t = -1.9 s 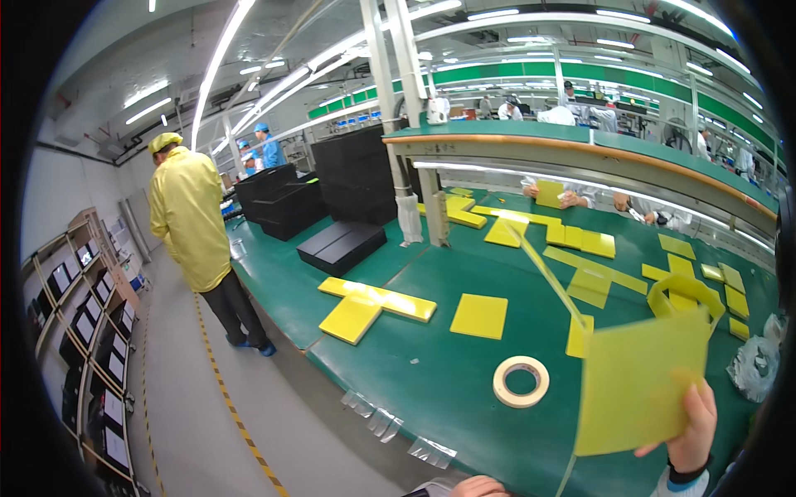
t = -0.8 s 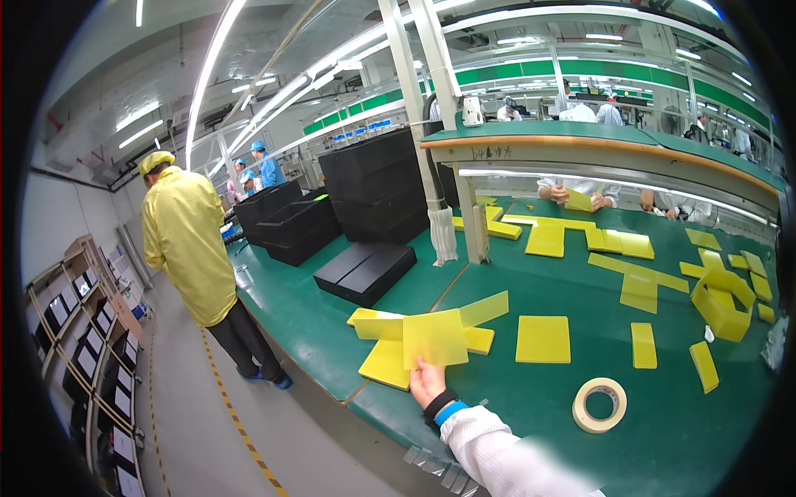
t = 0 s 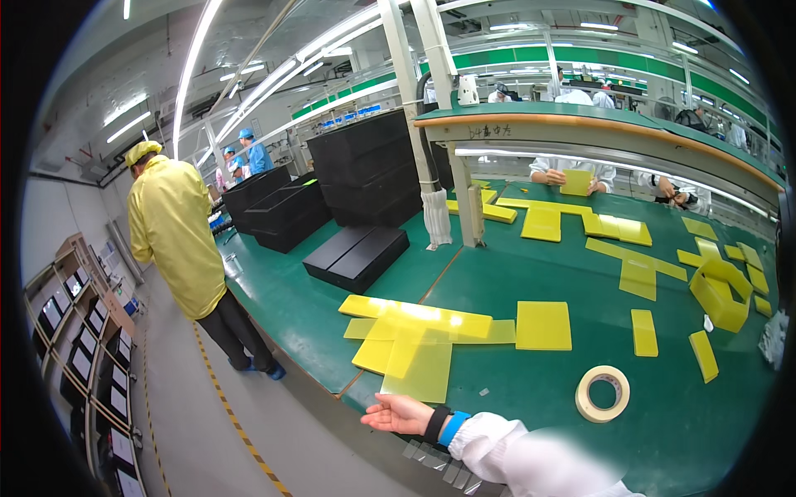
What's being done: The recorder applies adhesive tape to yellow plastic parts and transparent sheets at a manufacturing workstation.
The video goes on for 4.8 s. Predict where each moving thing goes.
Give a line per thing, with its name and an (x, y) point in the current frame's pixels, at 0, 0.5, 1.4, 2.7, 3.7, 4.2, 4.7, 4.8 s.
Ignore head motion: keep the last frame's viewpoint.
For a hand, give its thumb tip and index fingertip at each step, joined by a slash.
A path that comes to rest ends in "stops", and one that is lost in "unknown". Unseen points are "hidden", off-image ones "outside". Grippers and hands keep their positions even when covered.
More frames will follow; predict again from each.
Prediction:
T-shaped taped yellow plastic assembly: (420, 353) (418, 354) (402, 342) (400, 335) (399, 334) (392, 320) (400, 316) (382, 329)
left hand: outside outside outside outside outside (378, 450)/(344, 436) (377, 380)/(369, 365) (366, 380)/(359, 364)
right hand: (380, 391)/(374, 402) (437, 373)/(440, 377) (417, 362)/(419, 368) (413, 353)/(425, 355) (463, 334)/(470, 303) (447, 321)/(449, 284) (437, 318)/(435, 285) (430, 300)/(427, 270)

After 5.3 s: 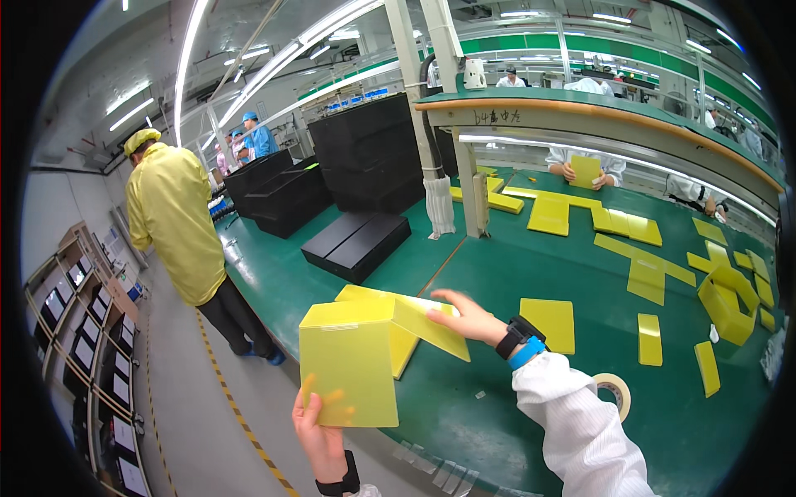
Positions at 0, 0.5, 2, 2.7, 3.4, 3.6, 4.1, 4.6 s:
T-shaped taped yellow plastic assembly: (351, 350) (379, 329) (387, 326) (385, 325) (391, 327) stops
left hand: (311, 394)/(312, 376) (343, 359)/(339, 345) (404, 380)/(376, 343) (404, 381)/(375, 343) (405, 379)/(376, 342) (400, 379)/(374, 343) (403, 380)/(376, 344) (369, 359)/(353, 340)
right hand: (427, 314)/(430, 294) (458, 307)/(455, 299) (419, 321)/(424, 324) (384, 331)/(375, 322) (460, 344)/(471, 312) (459, 342)/(471, 315) (454, 341)/(469, 313) (538, 365)/(540, 329)

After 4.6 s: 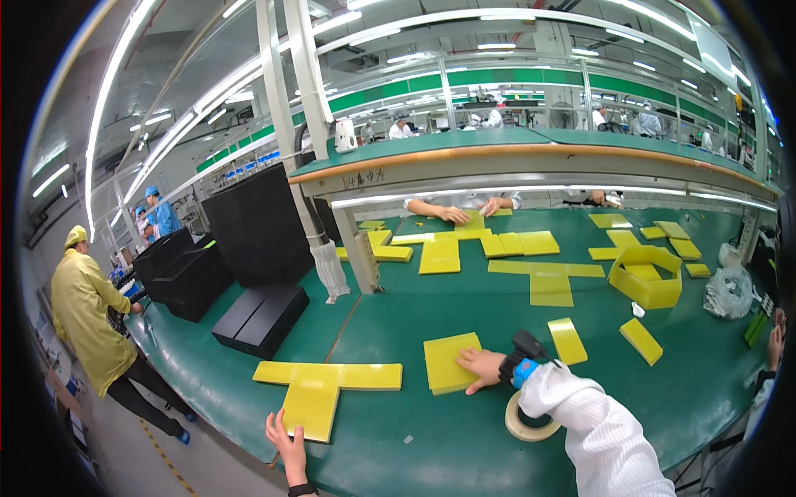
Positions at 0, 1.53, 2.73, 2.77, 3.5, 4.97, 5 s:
square translucent yellow plastic sheet: (454, 362) (624, 445) (620, 443) (620, 442) (624, 439) (622, 449) (623, 451)
small rectangular translucent yellow plastic sheet: (641, 340) (641, 340) (641, 340) (641, 340) (632, 341) (614, 396) (616, 397)
left hand: (300, 428)/(281, 413) (639, 495)/(641, 487) (625, 487)/(626, 464) (625, 487)/(625, 464) (625, 486)/(629, 461) (631, 482)/(629, 467) (631, 482)/(630, 468)
right hand: (466, 395)/(457, 362) (628, 439)/(622, 420) (624, 394)/(627, 387) (629, 385)/(635, 374) (631, 365)/(645, 344) (638, 400)/(631, 396) (639, 400)/(632, 397)

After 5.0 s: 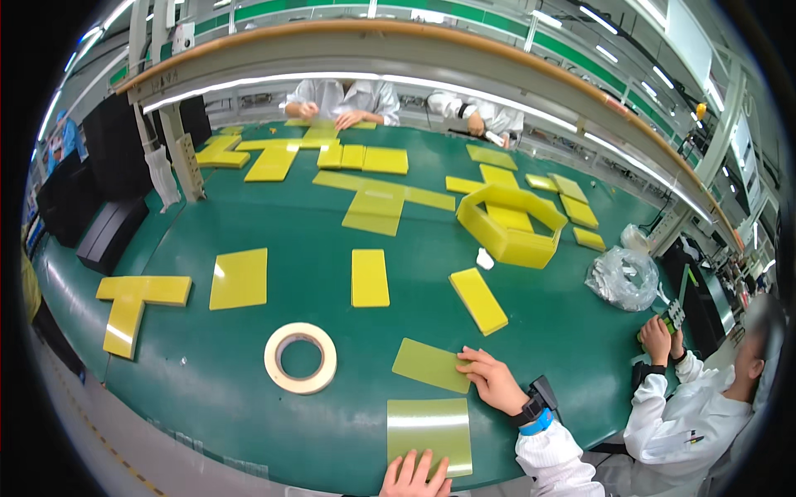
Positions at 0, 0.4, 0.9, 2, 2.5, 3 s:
square translucent yellow plastic sheet: (429, 439) (427, 444) (426, 447) hidden (423, 453) (421, 453)
small rectangular translucent yellow plastic sheet: (432, 365) (423, 383) (421, 387) stops
right hand: (469, 376)/(458, 369) (461, 396)/(444, 394) (465, 399)/(440, 399) stops

